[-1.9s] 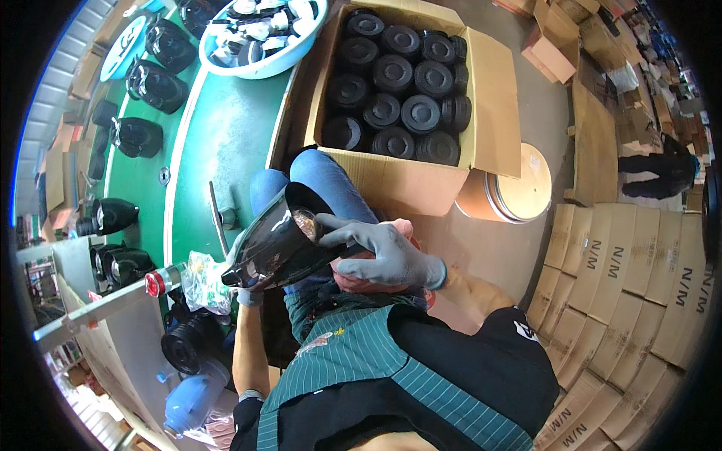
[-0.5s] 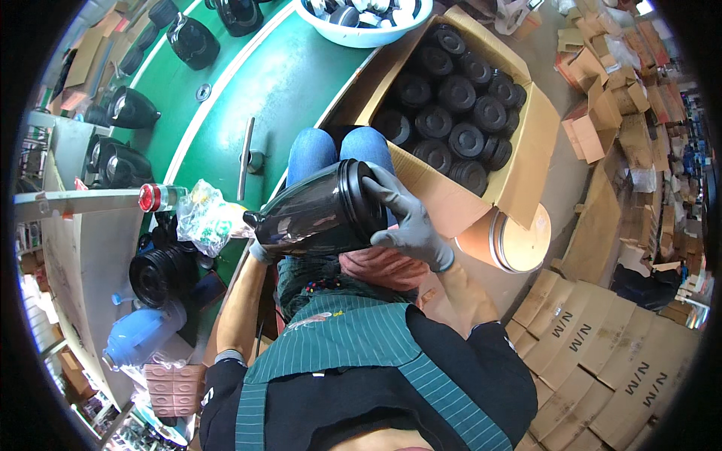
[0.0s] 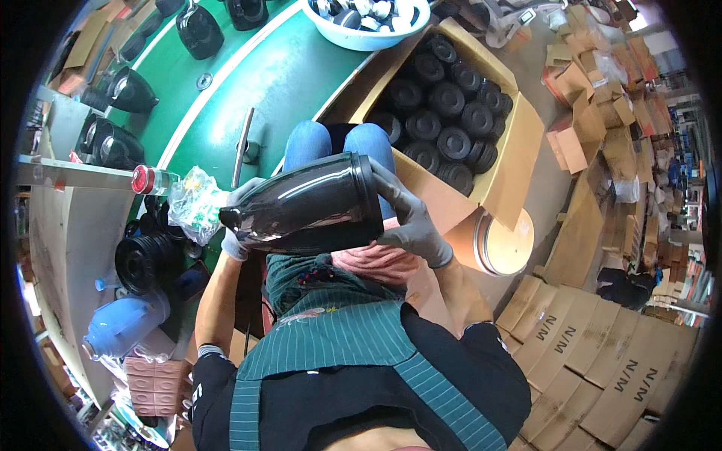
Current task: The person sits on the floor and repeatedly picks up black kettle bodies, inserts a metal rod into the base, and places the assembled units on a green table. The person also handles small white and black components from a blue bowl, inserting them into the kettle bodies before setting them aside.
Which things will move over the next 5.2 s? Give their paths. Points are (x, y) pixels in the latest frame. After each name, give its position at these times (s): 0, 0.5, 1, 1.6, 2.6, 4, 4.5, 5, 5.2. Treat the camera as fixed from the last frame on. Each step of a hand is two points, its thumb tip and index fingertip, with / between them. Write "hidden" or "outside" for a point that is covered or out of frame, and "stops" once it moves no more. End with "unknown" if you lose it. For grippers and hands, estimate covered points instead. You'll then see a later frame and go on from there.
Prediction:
black kettle body: (302, 207) (329, 203) (325, 208) (299, 211) (302, 208) (333, 237) stops
metal T-handle wrench: (245, 149) (245, 149) (245, 149) (245, 149) (245, 149) (337, 181) (330, 205) (348, 209) (341, 206)
round black base cap: (368, 196) (392, 191) (388, 193) (363, 187) (353, 188) (333, 208) (332, 217) (328, 221) (316, 208)
left hand: (278, 208)/(274, 189) (278, 195)/(283, 177) (279, 204)/(286, 185) (261, 203)/(260, 184) (277, 200)/(279, 183) (327, 194)/(344, 161) (309, 154)/(297, 121) (388, 132)/(402, 131) (412, 140)/(426, 147)
right hand: (376, 244)/(366, 171) (396, 164)/(373, 153) (387, 157)/(353, 172) (380, 173)/(357, 148) (379, 235)/(364, 138) (395, 136)/(364, 131) (403, 168)/(376, 190) (343, 297)/(363, 283) (293, 282)/(308, 269)

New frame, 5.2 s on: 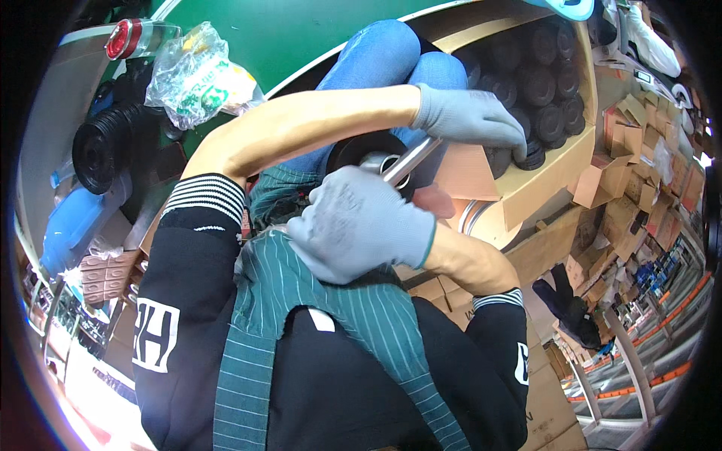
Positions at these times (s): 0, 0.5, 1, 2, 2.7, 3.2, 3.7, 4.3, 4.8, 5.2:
black kettle body: (359, 165) (359, 165) (359, 165) (359, 165) (359, 165) (387, 173) outside hidden hidden hidden
metal T-handle wrench: (397, 169) (379, 188) (389, 140) (375, 175) (383, 74) (287, 9) (286, 14) (284, 20) stops
round black base cap: (368, 161) (390, 197) (388, 170) (357, 190) (375, 167) (432, 183) outside hidden hidden hidden
left hand: (519, 148)/(519, 154) (392, 148)/(379, 128) (377, 152)/(341, 138) (340, 176)/(337, 144) (349, 82)/(326, 70) (279, 32)/(260, 5) outside unknown
right hand: (303, 246)/(325, 232) (490, 68)/(409, 19) (535, 98)/(502, 42) (469, 143)/(451, 175) (390, 210)/(433, 142) (391, 235)/(459, 174) (434, 10)/outside (439, 48)/(403, 28) (432, 39)/(395, 22) (341, 49)/outside

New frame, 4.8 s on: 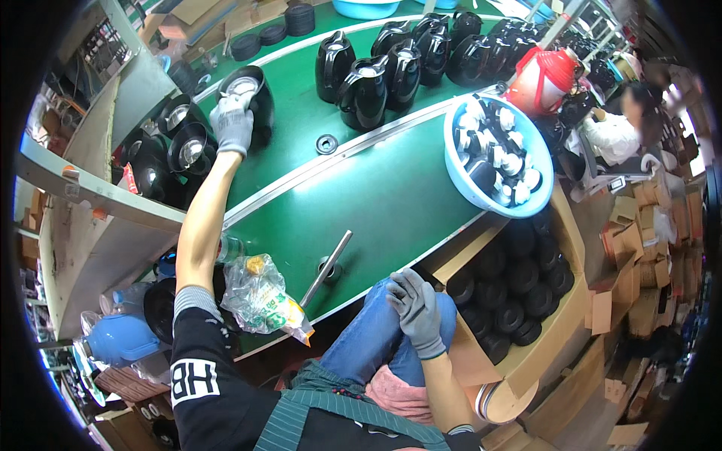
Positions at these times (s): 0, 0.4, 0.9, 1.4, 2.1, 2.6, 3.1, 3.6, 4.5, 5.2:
black kettle body: (248, 103) (353, 259) (405, 358) (392, 353) (362, 331) (374, 341) (393, 354) (393, 367) (380, 386) (370, 363)
round black base cap: hidden hidden hidden hidden (494, 341) (480, 367) (447, 392) (448, 386) (439, 437) (429, 391)
left hand: (247, 112)/(252, 94) (312, 289)/(341, 284) (324, 361)/(335, 330) (356, 329)/(368, 306) (361, 339)/(369, 321) (366, 333)/(375, 318) (369, 327)/(379, 313) (349, 344)/(360, 324) (363, 358)/(375, 341) (339, 343)/(345, 322)
right hand: (430, 283)/(404, 271) (369, 330)/(385, 292) (428, 416)/(458, 403) (425, 412)/(440, 384) (480, 341)/(510, 332) (454, 394)/(495, 339) (412, 414)/(460, 365) (448, 384)/(442, 354) outside/(436, 417) (409, 404)/(455, 368)

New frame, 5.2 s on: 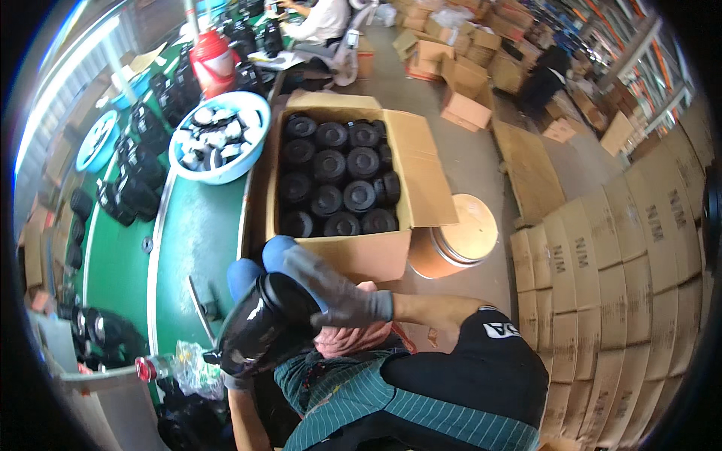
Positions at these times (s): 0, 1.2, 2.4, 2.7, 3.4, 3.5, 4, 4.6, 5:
black kettle body: (262, 327) (273, 338) (298, 336) (298, 336) (298, 336) (298, 336) (298, 336) (297, 335) (255, 291)
metal T-handle wrench: (204, 310) (204, 310) (271, 298) (269, 305) (275, 316) (285, 316) (263, 310) (204, 301) (204, 305)
round black base cap: (290, 298) (292, 302) (278, 316) (288, 316) (286, 332) (291, 334) (268, 323) (286, 320) (256, 240)
left hand: (247, 339)/(237, 324) (253, 355)/(245, 337) (259, 304)/(258, 283) (286, 318)/(253, 285) (246, 269)/(254, 249) (267, 255)/(277, 239) (279, 249)/(297, 259) (215, 306)/(202, 304) (270, 351)/(231, 340)
right hand: (308, 322)/(286, 266) (309, 320)/(280, 271) (306, 232)/(272, 237) (269, 245)/(249, 255) (332, 354)/(336, 345) (333, 368)/(338, 354) (282, 372)/(261, 358) (308, 343)/(286, 305) (279, 241)/(266, 245)

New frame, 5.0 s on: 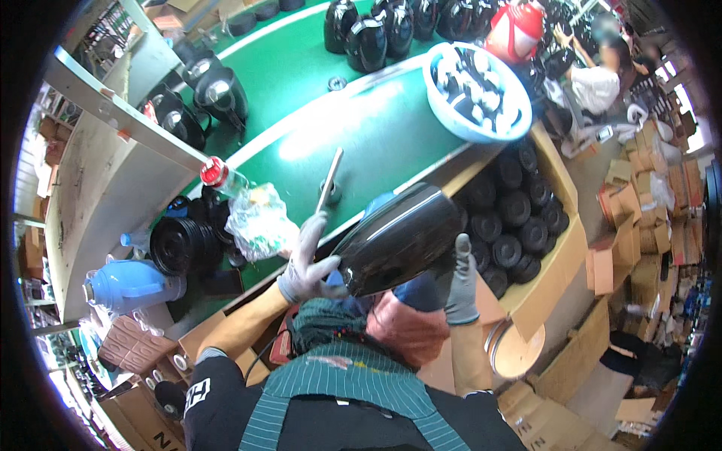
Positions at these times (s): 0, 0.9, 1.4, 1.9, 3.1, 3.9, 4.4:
black kettle body: (395, 240) (305, 50) (315, 47) stops
black kettle body: (221, 97) (221, 97) (224, 98) (301, 113) (311, 268) (349, 262) (360, 280)
round black base cap: hidden hidden hidden hidden hidden (425, 280) (417, 301)
left hand: (345, 289)/(337, 257) (309, 52)/(300, 30) (229, 110)/(226, 98) (271, 143)/(278, 126) (333, 282)/(337, 253) (307, 238)/(329, 240) (310, 223)/(335, 239)
right hand: (461, 236)/(442, 220) (416, 215)/(382, 210) (412, 209)/(380, 204) (352, 198)/(354, 147) (462, 240)/(480, 235) (424, 306)/(451, 238) (401, 341)/(432, 270)

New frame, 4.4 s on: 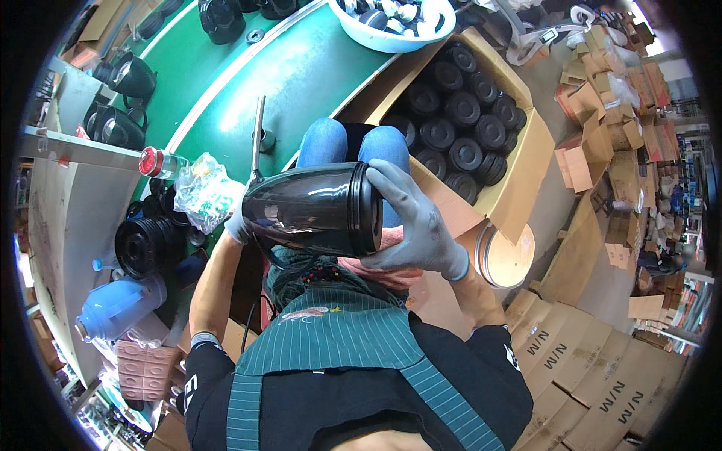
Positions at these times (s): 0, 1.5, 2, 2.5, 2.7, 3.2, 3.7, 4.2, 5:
black kettle body: (309, 210) (325, 178) (323, 198) (329, 201) (341, 206) (339, 186) (356, 211) (341, 228) (341, 228)
metal T-handle wrench: (261, 138) (261, 138) (261, 138) (261, 138) (261, 138) (261, 138) (261, 138) (298, 122) (338, 203)
round black base cap: (365, 210) (385, 161) (385, 201) (405, 207) (394, 201) (408, 171) (365, 190) (359, 190) (338, 221)
left hand: (255, 175)/(284, 183) (292, 177)/(292, 159) (258, 171)/(281, 162) (269, 170)/(284, 161) (292, 182)/(288, 162) (263, 171)/(288, 161) (296, 222)/(302, 200) (292, 146)/(294, 120) (311, 166)/(313, 144)
right hand: (365, 261)/(369, 169) (372, 188)/(374, 136) (389, 213)/(394, 144) (387, 242)/(403, 158) (399, 160)/(369, 160) (423, 161)/(397, 129) (366, 211)/(359, 165) (420, 159)/(388, 134) (396, 167)/(382, 182)

